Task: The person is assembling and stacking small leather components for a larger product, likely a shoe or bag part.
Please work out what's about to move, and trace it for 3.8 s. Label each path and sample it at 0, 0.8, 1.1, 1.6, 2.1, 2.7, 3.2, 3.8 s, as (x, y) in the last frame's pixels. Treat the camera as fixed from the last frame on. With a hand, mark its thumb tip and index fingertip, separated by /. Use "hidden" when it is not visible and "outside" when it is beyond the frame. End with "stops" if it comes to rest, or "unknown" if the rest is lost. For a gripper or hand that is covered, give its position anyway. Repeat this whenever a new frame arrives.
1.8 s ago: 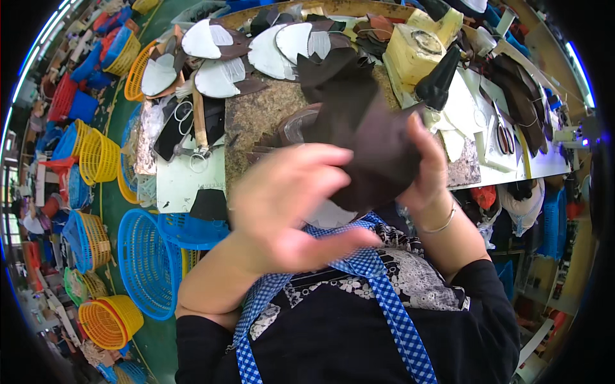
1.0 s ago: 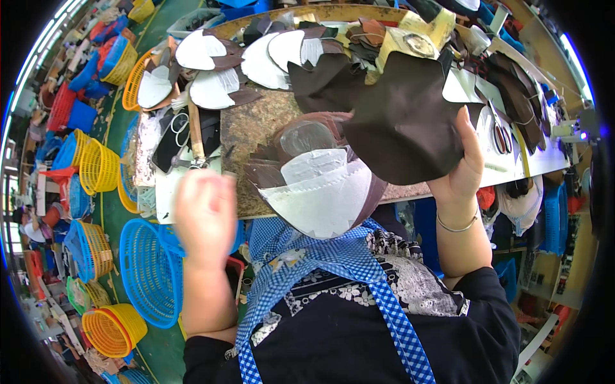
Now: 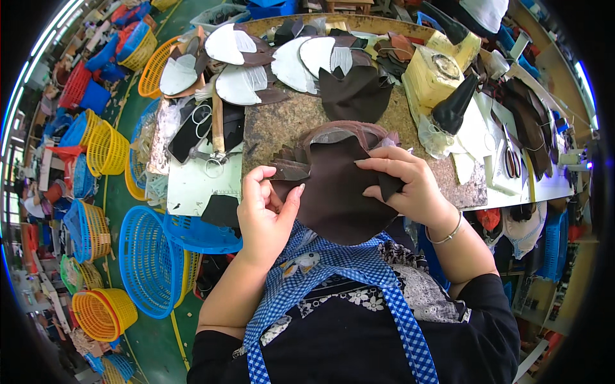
dark brown lining piece: (341, 192) (350, 184) (353, 187) (352, 185) (349, 187) (346, 185) (350, 184) (333, 184)
left hand: (297, 190)/(274, 170) (352, 220)/(349, 176) (352, 233)/(363, 189) (346, 256)/(335, 203) (333, 247)/(335, 212) (344, 254)/(338, 205) (337, 258)/(331, 231) (245, 128)/(239, 99)
right hand: (369, 194)/(363, 166) (363, 186)/(361, 149) (384, 167)/(388, 137) (411, 134)/(414, 120) (348, 159)/(345, 115) (395, 203)/(378, 195) (416, 209)/(406, 200) (335, 251)/(314, 179)

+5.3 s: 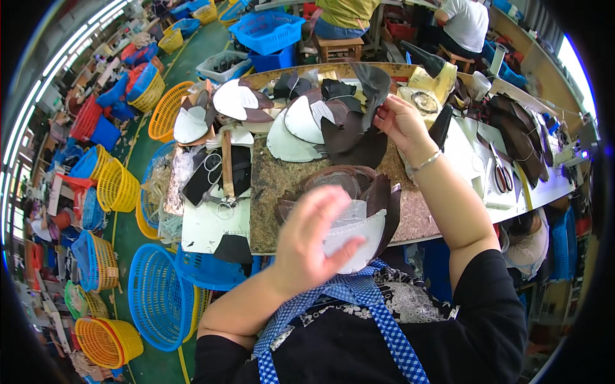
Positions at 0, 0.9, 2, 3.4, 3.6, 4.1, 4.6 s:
dark brown lining piece: (373, 91) (304, 171) (327, 182) (336, 210) (346, 228) (376, 212) (341, 216)
clear plastic backing film: hidden hidden (325, 163) (418, 215) (422, 262) hidden hidden
left hand: (363, 245)/(347, 199) (329, 198)/(333, 190) (319, 184)/(302, 196) (302, 171)/(310, 179) (322, 180)/(329, 186) (403, 278)/(398, 237) (295, 209)/(293, 207)
right hand: (383, 95)/(380, 97) (332, 174)/(321, 159) (335, 159)/(335, 158) (449, 206)/(446, 209) (442, 255)/(441, 255) (405, 198)/(369, 195) (386, 176)/(356, 177)

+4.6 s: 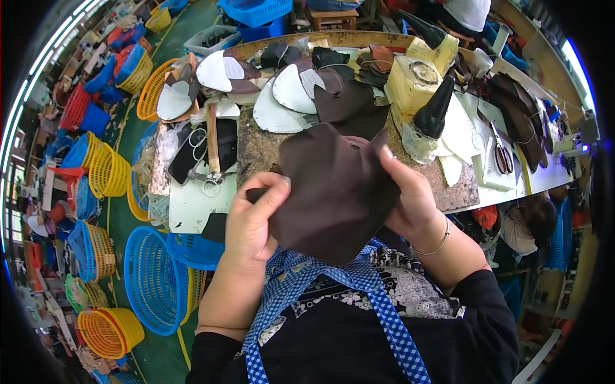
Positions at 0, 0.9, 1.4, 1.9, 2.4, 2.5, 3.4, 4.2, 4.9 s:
dark brown lining piece: (332, 192) (324, 203) (335, 196) (326, 201) (323, 192) (323, 192) (323, 192) hidden hidden
brown shoe upper with white reinforcement: (301, 87) (301, 87) (301, 87) (301, 87) (301, 87) (302, 85) (257, 46) (333, 221) (333, 221)
dark brown lining piece: (350, 108) (350, 108) (350, 108) (350, 108) (350, 108) (350, 108) (369, 82) (310, 102) (298, 150)
left hand: (282, 184)/(280, 182) (288, 201)/(265, 178) (316, 214)/(302, 185) (346, 261)/(340, 203) (266, 131)/(267, 109) (277, 111)/(285, 92) (248, 103)/(256, 72) (331, 196)/(286, 138) (301, 191)/(289, 175)
right hand: (383, 149)/(350, 150) (361, 203)/(351, 175) (355, 200)/(345, 164) (321, 210)/(309, 175) (313, 242)/(303, 171) (313, 228)/(308, 159) (361, 63)/(367, 59) (346, 124)/(345, 114) (320, 132)/(320, 126)

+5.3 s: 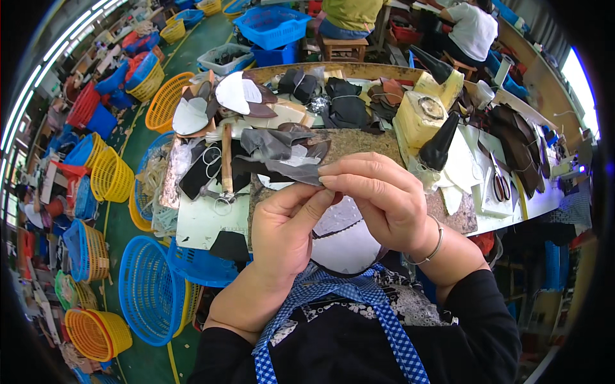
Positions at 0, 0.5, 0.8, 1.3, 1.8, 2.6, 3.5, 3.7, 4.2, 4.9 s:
dark brown lining piece: (293, 173) (281, 176) (309, 181) (324, 176) (305, 204) (384, 213) (347, 248) (347, 256) (338, 230) (348, 222)
clear plastic backing film: hidden hidden (316, 185) (329, 161) (371, 198) hidden hidden hidden hidden hidden
left hand: (325, 197)/(332, 182) (330, 198)/(330, 187) (343, 194)/(328, 199) (325, 190)/(317, 167) (270, 173)/(277, 181) (409, 282)/(401, 259) (307, 244)/(305, 238) (303, 251)/(301, 252) (297, 231)/(289, 246) (351, 271)/(358, 235)
right hand: (348, 189)/(333, 176) (350, 195)/(343, 180) (341, 204)/(343, 198) (333, 199)/(337, 193) (408, 191)/(405, 194) (413, 202)/(388, 197) (383, 240)/(385, 193) (383, 247)/(373, 232) (368, 217)/(356, 201) (399, 158)/(410, 136)

